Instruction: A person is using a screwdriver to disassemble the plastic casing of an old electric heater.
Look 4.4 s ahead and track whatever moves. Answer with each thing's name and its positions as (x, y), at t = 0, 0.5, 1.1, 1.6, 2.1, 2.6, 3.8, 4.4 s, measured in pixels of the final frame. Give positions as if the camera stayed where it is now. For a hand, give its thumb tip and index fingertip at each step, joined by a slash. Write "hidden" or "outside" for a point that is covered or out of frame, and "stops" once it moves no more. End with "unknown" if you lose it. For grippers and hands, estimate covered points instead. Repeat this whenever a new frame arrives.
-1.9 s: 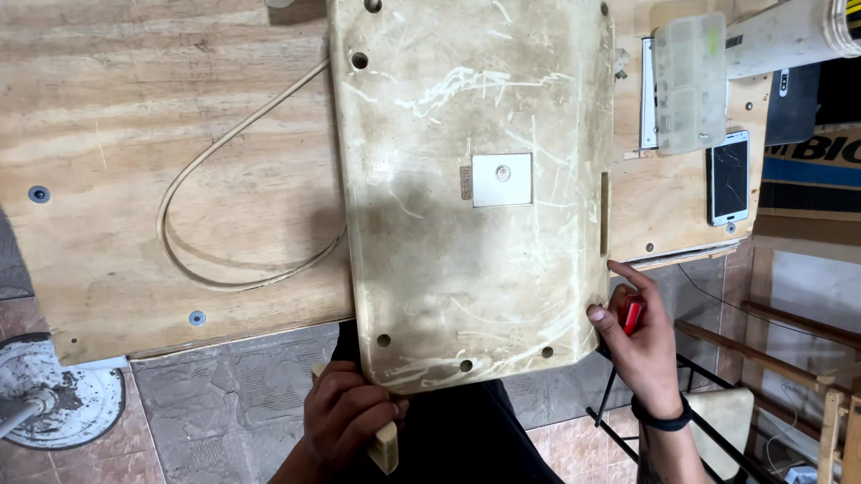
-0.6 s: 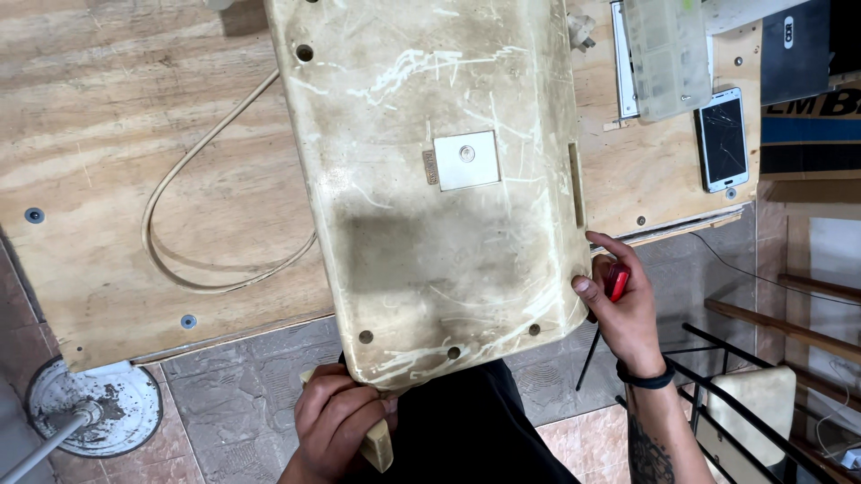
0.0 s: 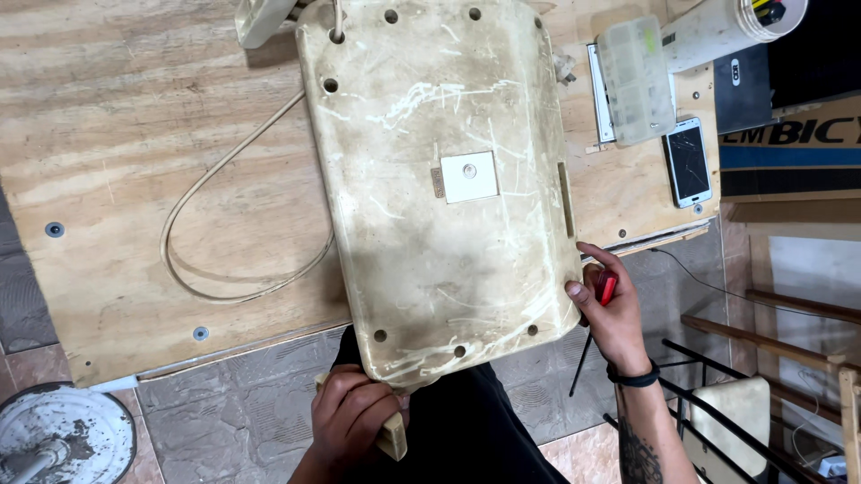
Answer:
left hand: (404, 393)/(399, 400) (395, 394)/(386, 399) (387, 391)/(381, 395) (393, 388)/(389, 395) stops
right hand: (569, 286)/(579, 248) (571, 291)/(587, 255) (572, 294)/(589, 259) (576, 292)/(592, 260) (575, 292)/(589, 260) (576, 289)/(589, 259) (581, 289)/(596, 263) (581, 288)/(599, 262)

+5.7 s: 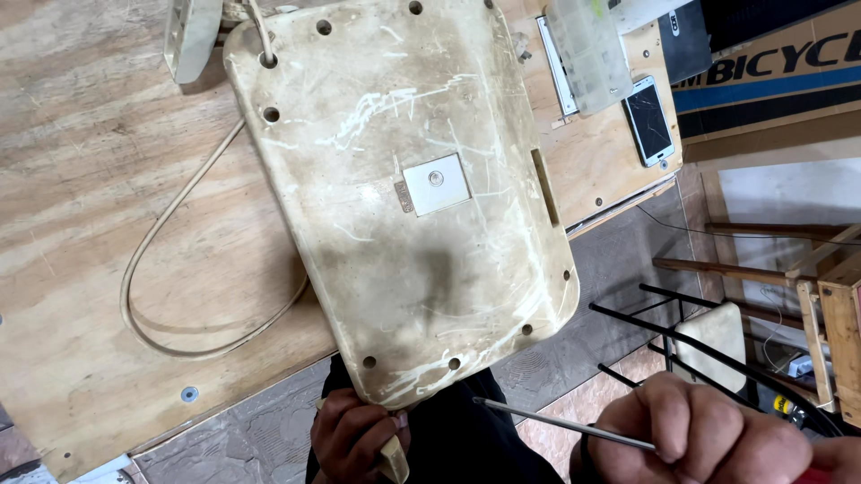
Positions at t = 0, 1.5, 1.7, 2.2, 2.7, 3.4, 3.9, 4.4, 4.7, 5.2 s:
red-handled screwdriver: (673, 452) (515, 420) (509, 423) (504, 427) (506, 425) (510, 425) (603, 433) (542, 415) (516, 410) (508, 417)
left hand: (403, 411)/(398, 421) (431, 463)/(412, 424) (431, 461)/(412, 424) (430, 458)/(413, 423) stops
right hand: (799, 469)/outside (548, 473)/(528, 427) (529, 465)/(526, 430) (515, 455)/(509, 431) (523, 458)/(514, 438) (526, 455)/(518, 433) (631, 460)/(610, 445) (574, 455)/(548, 409) (537, 448)/(530, 416) (519, 444)/(495, 410)

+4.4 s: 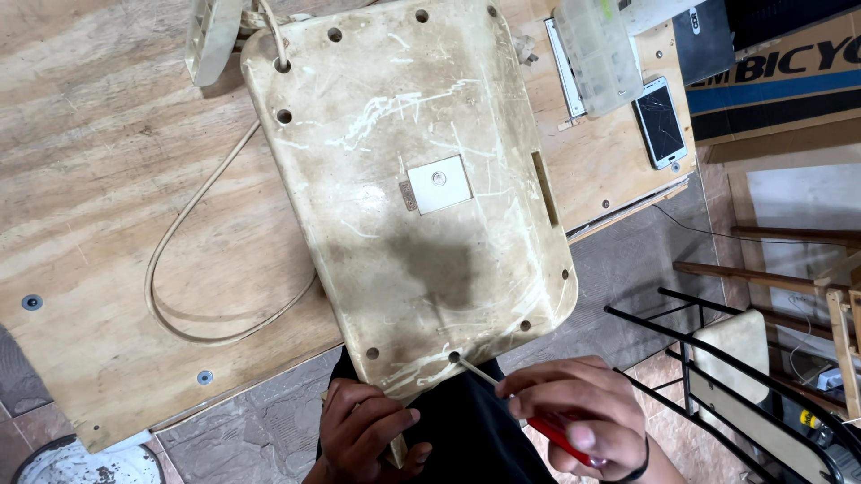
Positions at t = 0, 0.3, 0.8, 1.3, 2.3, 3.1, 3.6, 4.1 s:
red-handled screwdriver: (531, 414) (508, 408) (500, 414) (502, 412) (501, 420) (537, 425) (498, 420) (501, 411)
right hand: (560, 453)/(538, 408) (526, 445)/(520, 414) (509, 441)/(489, 408) (518, 446)/(505, 424) (512, 453)/(485, 413) (584, 453)/(521, 429) (511, 442)/(478, 406) (518, 434)/(494, 414)

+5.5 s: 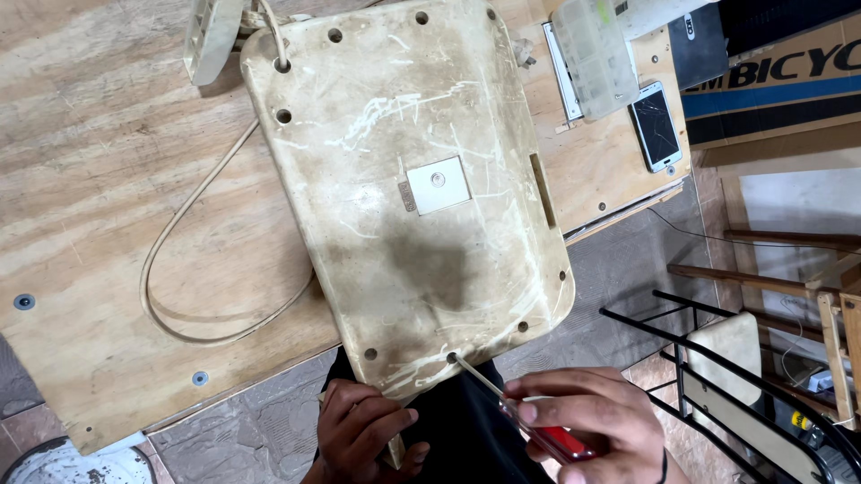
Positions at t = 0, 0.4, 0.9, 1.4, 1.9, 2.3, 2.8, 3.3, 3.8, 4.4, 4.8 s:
red-handled screwdriver: (529, 422) (523, 419) (492, 427) (537, 407) (506, 420) (497, 429) (494, 402) (511, 403) (607, 434) (507, 423) (493, 425)
right hand: (561, 477)/(539, 436) (523, 449)/(531, 443) (513, 464)/(486, 432) (582, 447)/(538, 406) (502, 473)/(493, 426) (481, 477)/(482, 459) (516, 454)/(507, 449) (523, 429)/(507, 431) (638, 469)/(655, 479) (500, 473)/(498, 439) outside/(481, 460)

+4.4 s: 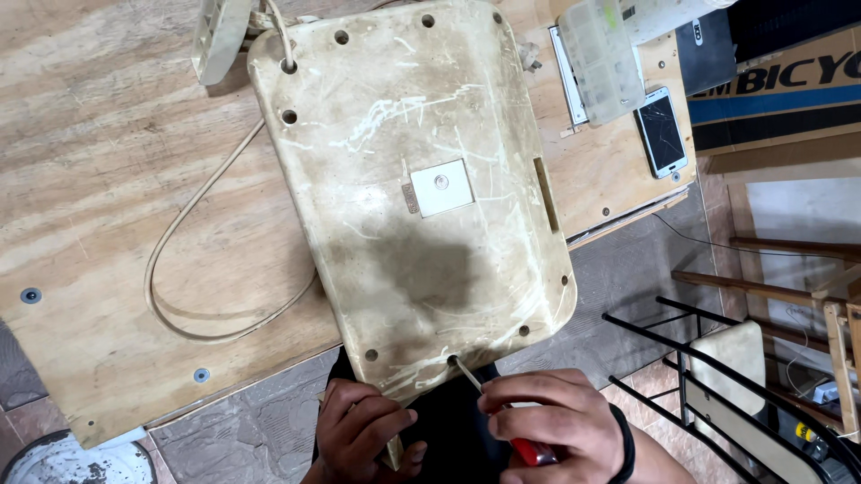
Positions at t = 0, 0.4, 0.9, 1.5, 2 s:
right hand: (500, 475)/(499, 441) outside/(482, 462) (496, 481)/(510, 472) (508, 466)/(501, 460) (537, 469)/(494, 475)

